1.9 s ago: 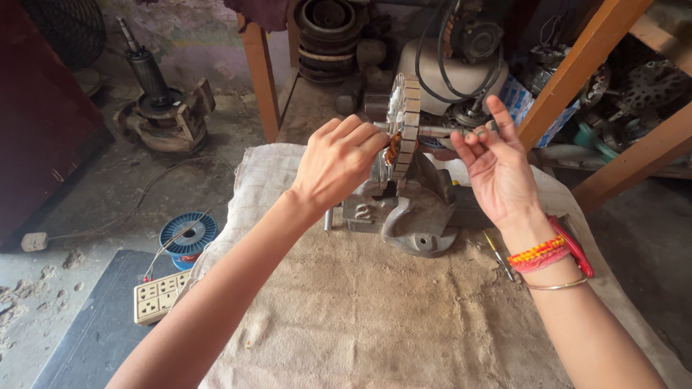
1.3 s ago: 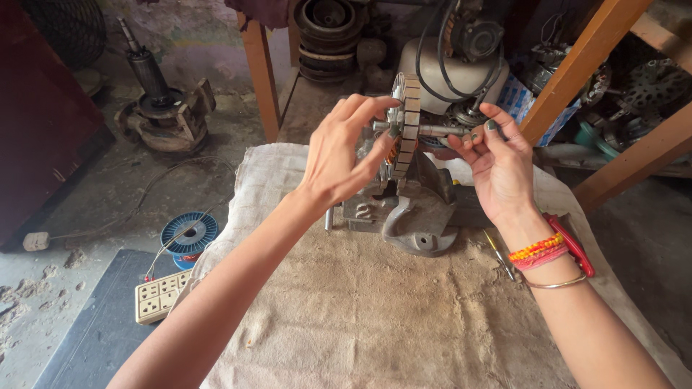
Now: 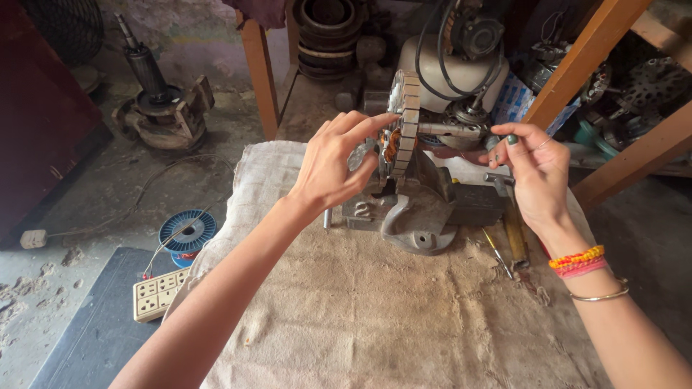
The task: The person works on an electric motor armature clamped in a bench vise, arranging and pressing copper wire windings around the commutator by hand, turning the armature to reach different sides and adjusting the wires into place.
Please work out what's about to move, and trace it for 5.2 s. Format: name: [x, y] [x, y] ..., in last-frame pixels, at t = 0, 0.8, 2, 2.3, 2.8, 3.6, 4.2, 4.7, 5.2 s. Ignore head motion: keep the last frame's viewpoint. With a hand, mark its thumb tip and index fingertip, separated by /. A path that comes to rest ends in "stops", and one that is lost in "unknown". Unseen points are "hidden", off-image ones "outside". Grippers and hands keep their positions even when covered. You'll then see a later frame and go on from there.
thin copper wire strand: [460, 132] [490, 112] [416, 104] [411, 104] [381, 106] [414, 129] [436, 130] [442, 131] [445, 131]
left hand: [369, 158]/[392, 115] [429, 115]/[432, 116] [397, 98]/[404, 87] [391, 100]/[395, 90] [361, 109]/[366, 98] [362, 130]/[367, 121] [377, 140]/[383, 126] [390, 139]/[399, 102] [380, 151]/[391, 112]
right hand: [507, 137]/[492, 132] [547, 98]/[536, 90] [429, 167]/[422, 123] [434, 166]/[425, 119] [428, 174]/[425, 126] [473, 138]/[454, 134] [493, 140]/[485, 135] stops

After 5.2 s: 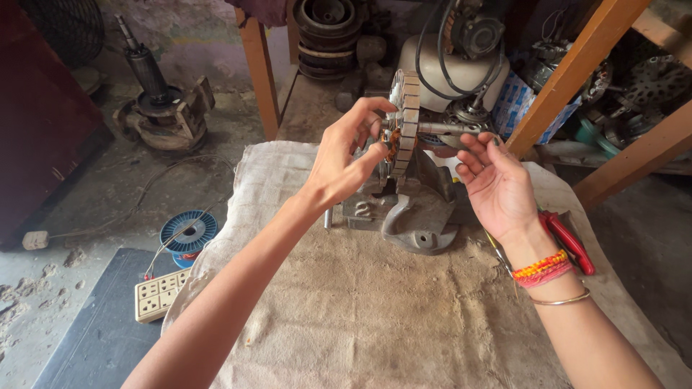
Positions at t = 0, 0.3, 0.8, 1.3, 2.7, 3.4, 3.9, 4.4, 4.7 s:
thin copper wire strand: [446, 132] [449, 134] [458, 139] [479, 131] [430, 101] [398, 97] [377, 123] [431, 130] [437, 131]
left hand: [381, 152]/[392, 113] [381, 158]/[393, 115] [380, 162]/[386, 115] [442, 142]/[444, 132] [418, 95]/[421, 90] [383, 98]/[387, 100] [370, 118]/[369, 121] [375, 138]/[380, 131] [375, 138]/[378, 130]
right hand: [495, 143]/[484, 139] [504, 144]/[496, 139] [509, 147]/[503, 148] [539, 133]/[529, 134] [425, 168]/[419, 127] [431, 163]/[416, 125] [440, 152]/[438, 113] [491, 121]/[462, 126] [497, 132]/[486, 153]

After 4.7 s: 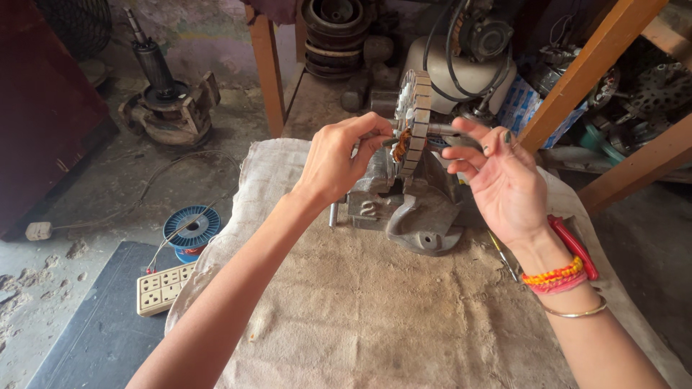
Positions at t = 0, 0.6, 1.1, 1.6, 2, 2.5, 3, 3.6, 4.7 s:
thin copper wire strand: [443, 132] [439, 139] [437, 144] [446, 147] [474, 124] [447, 114] [441, 94] [414, 89] [394, 134]
left hand: [381, 138]/[385, 130] [384, 147]/[393, 112] [388, 168]/[397, 123] [403, 167]/[391, 110] [435, 117]/[441, 119] [443, 107]/[452, 99] [427, 95]/[435, 87] [396, 92]/[404, 87] [379, 139]/[381, 136]
right hand: [504, 135]/[492, 156] [462, 149]/[452, 137] [449, 153]/[453, 156] [473, 156]/[476, 166] [495, 131]/[498, 150] [429, 173]/[434, 137] [443, 161]/[433, 118] [445, 165]/[432, 121] [497, 129]/[465, 138]

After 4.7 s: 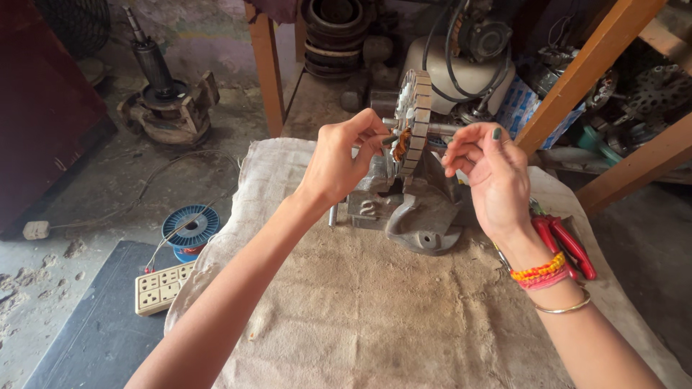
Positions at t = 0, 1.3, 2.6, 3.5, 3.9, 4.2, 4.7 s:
thin copper wire strand: [394, 134] [459, 153] [445, 133] [424, 127] stops
left hand: [378, 138]/[381, 136] [389, 162]/[393, 110] [424, 243]/[437, 224] [414, 245]/[424, 229] stops
right hand: [496, 129]/[465, 138] [517, 143]/[501, 163] [474, 138]/[467, 141] [424, 119]/[432, 140] [423, 121]/[429, 137] [419, 125]/[420, 124] [422, 126]/[421, 128]

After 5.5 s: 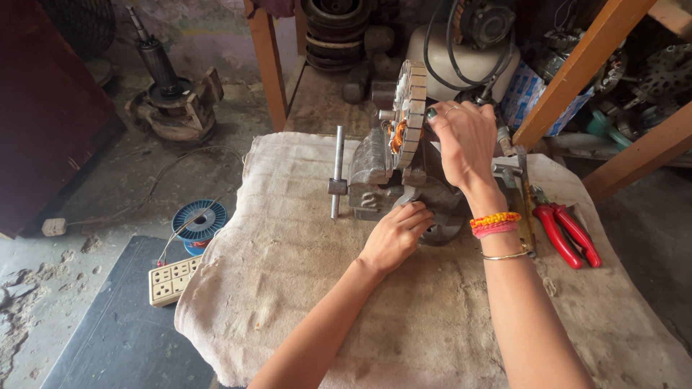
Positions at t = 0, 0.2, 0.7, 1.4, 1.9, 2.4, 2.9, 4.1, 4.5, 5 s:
thin copper wire strand: [428, 119] [426, 121] [425, 127] [426, 129] [427, 128] [426, 129] [427, 127] [427, 127] [430, 121] [432, 137]
left hand: [417, 234]/[430, 220] [416, 236]/[430, 221] [415, 235]/[428, 221] [417, 238]/[429, 224] [418, 237]/[430, 223] [417, 238]/[429, 223] [418, 237]/[430, 223] [418, 235]/[430, 222] [417, 238]/[430, 222] [432, 250]/[450, 230]
right hand: [430, 115]/[428, 114] [428, 119]/[427, 116] [425, 133]/[428, 115] [424, 148]/[428, 115] [429, 135]/[429, 116] [430, 133]/[429, 118] [430, 133]/[430, 116] [432, 129]/[430, 116] [438, 123]/[428, 121] [435, 148]/[426, 138]

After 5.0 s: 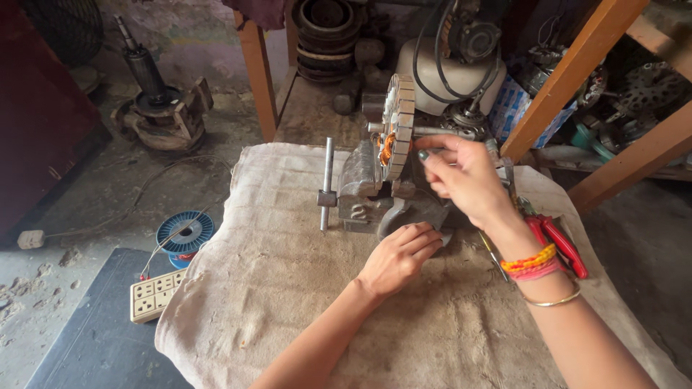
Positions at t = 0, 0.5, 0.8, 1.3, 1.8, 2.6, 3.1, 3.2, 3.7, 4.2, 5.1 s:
thin copper wire strand: [419, 148] [452, 116] [451, 101] [433, 100] [409, 109] [383, 135] [422, 143] [423, 143] [430, 139] [446, 135] [434, 102]
left hand: [421, 260]/[439, 240] [419, 155]/[420, 117] [427, 103]/[427, 97] [420, 96]/[428, 89] [394, 106]/[402, 99] [357, 134]/[378, 127] [364, 144]/[383, 132] [363, 139]/[383, 129] [371, 146]/[387, 129] [391, 150]/[395, 115] [425, 98]/[435, 91]
right hand: [423, 159]/[414, 149] [460, 116]/[458, 113] [462, 107]/[465, 97] [431, 158]/[421, 125] [434, 164]/[423, 125] [422, 163]/[422, 126] [445, 147]/[430, 143] [444, 146]/[430, 140] [464, 136]/[453, 131] [484, 133]/[475, 129] [432, 141]/[423, 122]

